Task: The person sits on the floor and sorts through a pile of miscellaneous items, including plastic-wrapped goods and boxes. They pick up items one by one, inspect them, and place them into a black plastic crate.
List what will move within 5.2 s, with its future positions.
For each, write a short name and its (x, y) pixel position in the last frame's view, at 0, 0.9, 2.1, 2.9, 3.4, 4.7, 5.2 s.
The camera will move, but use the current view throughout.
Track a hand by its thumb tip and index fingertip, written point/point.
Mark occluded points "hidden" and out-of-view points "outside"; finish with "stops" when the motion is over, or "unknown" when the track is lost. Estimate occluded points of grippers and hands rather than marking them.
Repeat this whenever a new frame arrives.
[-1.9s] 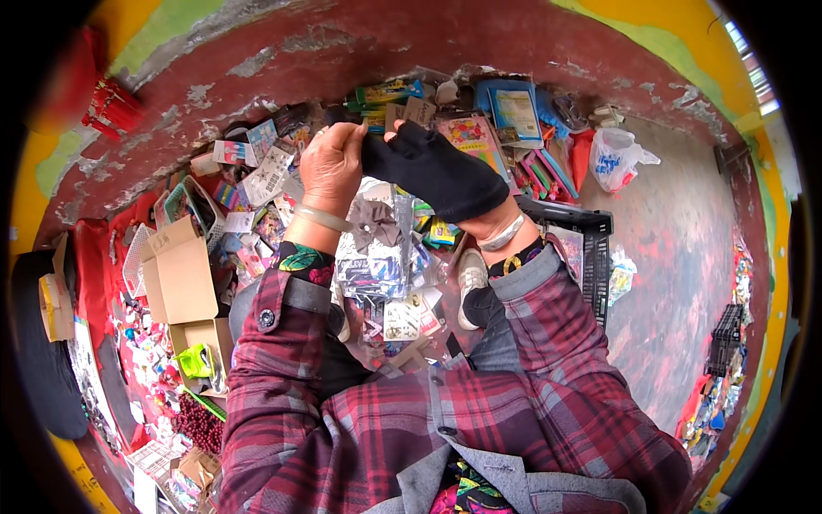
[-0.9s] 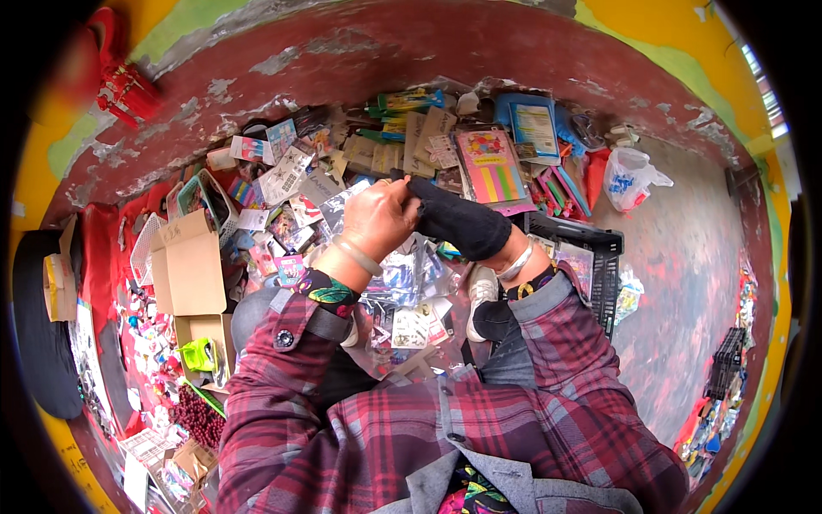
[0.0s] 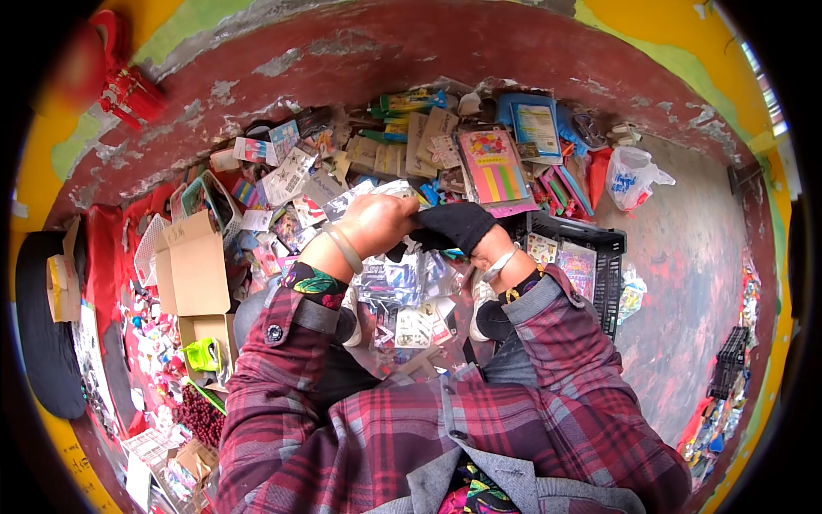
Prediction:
black fingerless gloves: (450, 225) (427, 208) (412, 202) (406, 165) (533, 183) (474, 235) (440, 226)
small clear plastic bag: hidden (395, 236) (387, 252) (367, 234) (402, 159) (389, 183) (407, 190)
left hand: (415, 224)/(406, 216) (373, 192)/(364, 192) (380, 186)/(382, 192) (375, 164)/(385, 172) (352, 157)/(361, 151) (367, 156)/(383, 161) (388, 162)/(395, 169)
right hand: (426, 229)/(411, 226) (455, 231)/(424, 207) (475, 186)/(482, 170) (418, 226)/(404, 179) (565, 154)/(547, 135) (500, 216)/(487, 179) (441, 214)/(440, 183)

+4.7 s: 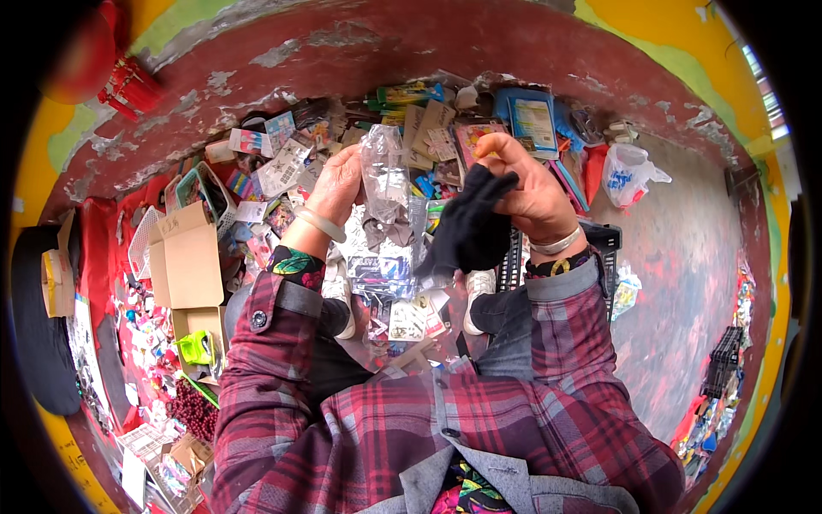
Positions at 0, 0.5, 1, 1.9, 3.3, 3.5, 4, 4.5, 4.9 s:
black fingerless gloves: (470, 225) (435, 216) (443, 211) (455, 196) (424, 169) (427, 177) (449, 195) (436, 190) (420, 197)
small clear plastic bag: (384, 173) (403, 181) (423, 177) (436, 178) (406, 186) (414, 191) (437, 203) (428, 199) (419, 203)
left hand: (363, 146)/(379, 152) (383, 153)/(390, 159) (404, 162)/(390, 152) (424, 174)/(428, 175) (376, 149)/(394, 147) (387, 153)/(406, 155) (419, 177)/(430, 190) (407, 166)/(410, 178) (406, 163)/(396, 181)
right hand: (497, 205)/(484, 169) (437, 204)/(436, 174) (440, 186)/(454, 155) (451, 182)/(463, 149) (454, 170)/(448, 169) (452, 173)/(447, 171) (454, 196)/(464, 194) (458, 178)/(458, 180) (450, 190)/(456, 198)

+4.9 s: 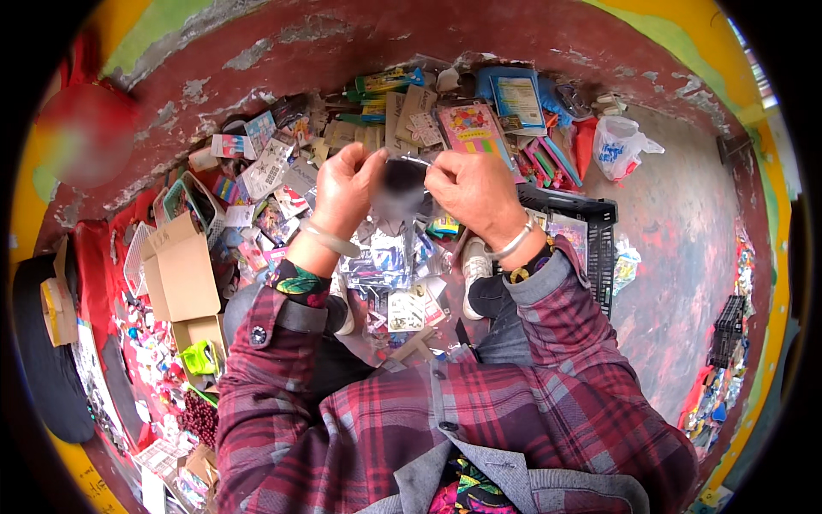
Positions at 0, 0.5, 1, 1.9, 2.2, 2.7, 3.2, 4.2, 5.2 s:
black fingerless gloves: (403, 184) (397, 191) (408, 223) (423, 181) (422, 188) (419, 191) (423, 184) (433, 173) (419, 169)
small clear plastic bag: (402, 190) (392, 192) (401, 208) (422, 173) (421, 175) (419, 176) (418, 168) (434, 166) (418, 164)
left hand: (386, 149)/(376, 169) (372, 144)/(382, 148) (360, 133)/(380, 136) (390, 180)/(376, 172) (393, 170)/(379, 163) (408, 172)/(401, 171) (355, 141)/(367, 132) (413, 153)/(408, 149) (374, 150)/(394, 141)
right hand: (434, 174)/(441, 181) (425, 184)/(439, 202) (414, 198)/(407, 193) (449, 151)/(442, 152) (441, 134)/(438, 149) (431, 148)/(441, 165) (452, 127)/(444, 147) (464, 127)/(456, 135) (466, 121)/(449, 132)

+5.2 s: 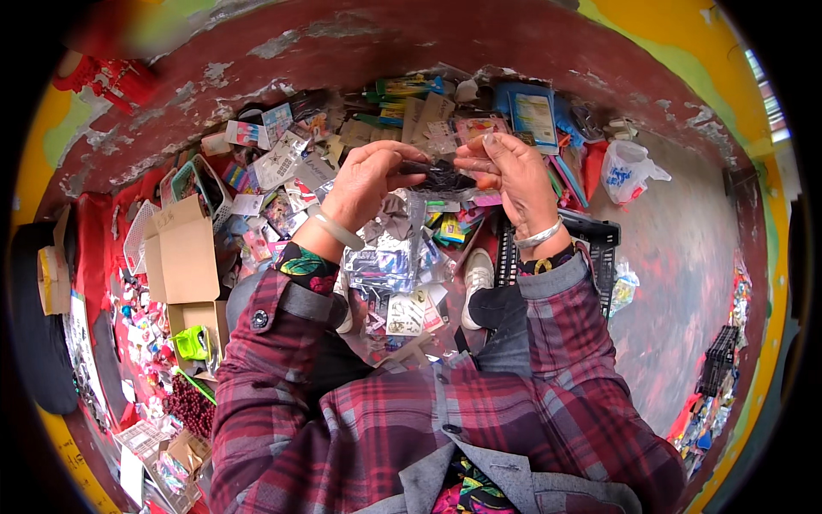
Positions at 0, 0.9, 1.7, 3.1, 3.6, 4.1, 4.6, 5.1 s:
black fingerless gloves: (441, 177) (438, 187) (439, 195) (194, 341) hidden hidden hidden hidden
small clear plastic bag: (441, 172) (442, 173) (439, 191) (183, 330) hidden hidden hidden hidden
gray wiping cloth: (392, 221) (392, 221) (392, 221) (392, 221) (392, 221) (393, 220) (452, 195) (430, 238)
left hand: (399, 154)/(419, 147) (405, 159)/(413, 151) (419, 176)/(426, 151) (174, 340)/(176, 333) (314, 144)/(321, 139) (393, 230)/(390, 208) (436, 169)/(446, 178) (336, 146)/(352, 156)
right hand: (490, 136)/(473, 144) (490, 160)/(476, 167) (479, 177)/(472, 176) (458, 213)/(452, 215) (430, 244)/(429, 243) (436, 277)/(441, 270) (448, 225)/(463, 173) (430, 203)/(424, 211)

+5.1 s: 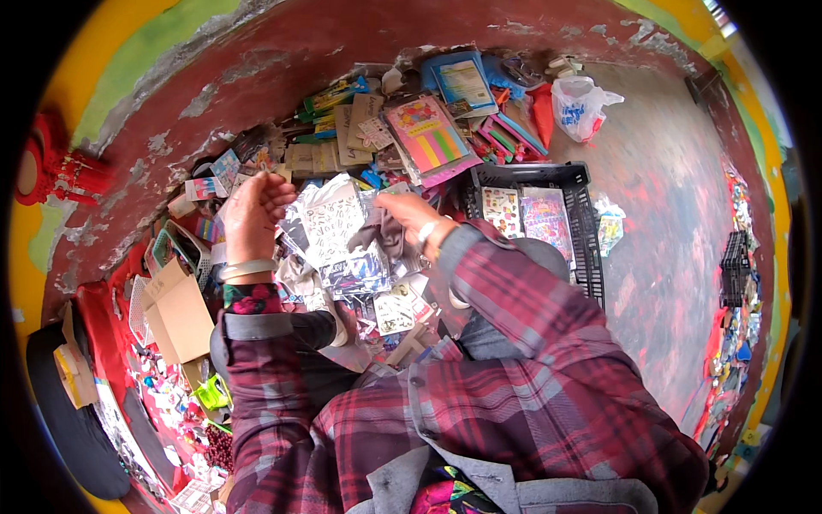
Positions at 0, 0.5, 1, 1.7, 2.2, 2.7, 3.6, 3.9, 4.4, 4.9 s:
gray wiping cloth: (381, 231) (477, 181) (453, 121) (370, 248) (333, 142) (333, 165) (364, 158) (344, 148) (319, 170) (369, 132)
pink pack of colored paper strips: (430, 139) (475, 128) (447, 99) (280, 157) (284, 165) (349, 192) (323, 153) (290, 153) (310, 151) (382, 210)
left hand: (262, 175)/(280, 178) (315, 162)/(332, 175) (323, 166)/(338, 178) (235, 171)/(252, 141) (250, 179)/(275, 145) (297, 177)/(332, 154) (282, 180)/(308, 155) (245, 173)/(268, 144) (259, 171)/(288, 149) (382, 233)/(383, 194)
right hand: (378, 198)/(376, 206) (474, 170)/(470, 176) (474, 87)/(468, 90) (351, 209)/(348, 207) (378, 147)/(357, 99) (328, 198)/(315, 145) (312, 219)/(304, 166) (319, 216)/(305, 166) (312, 247)/(289, 212) (347, 154)/(349, 112)

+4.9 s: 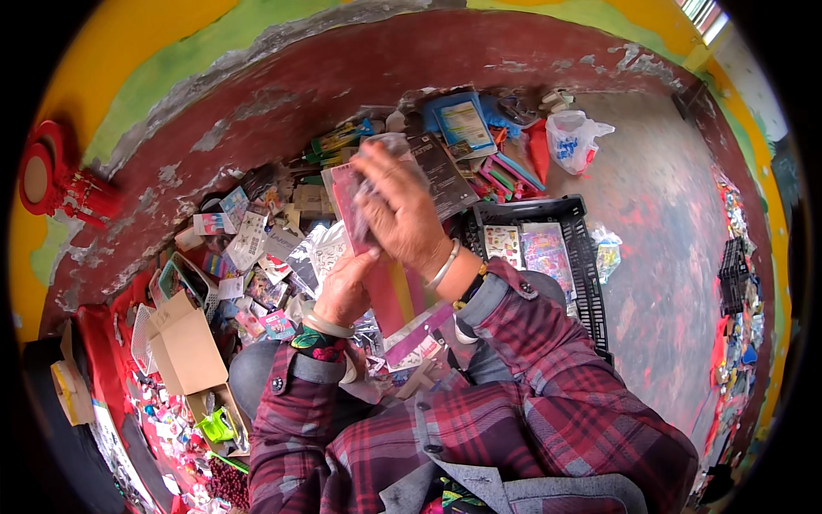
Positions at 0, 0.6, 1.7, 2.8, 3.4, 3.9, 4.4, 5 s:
gray wiping cloth: (375, 186) (372, 203) (314, 253) (360, 181) (355, 190) (315, 233) (372, 182) (390, 211)
pink pack of colored paper strips: (388, 257) (321, 228) (296, 215) (381, 267) (385, 270) (293, 199) (316, 225) (235, 227)
left hand: (388, 277)/(388, 242) (276, 227)/(293, 200) (262, 221)/(275, 211) (364, 247)/(375, 233) (370, 256)/(378, 237) (251, 224)/(272, 202) (261, 222)/(280, 204) (174, 248)/(192, 214)
right hand: (355, 206)/(354, 167) (370, 185)/(366, 165) (342, 277)/(324, 256) (366, 180)/(363, 152) (364, 188)/(358, 160) (319, 283)/(307, 245) (373, 180)/(368, 177) (403, 167)/(381, 179)

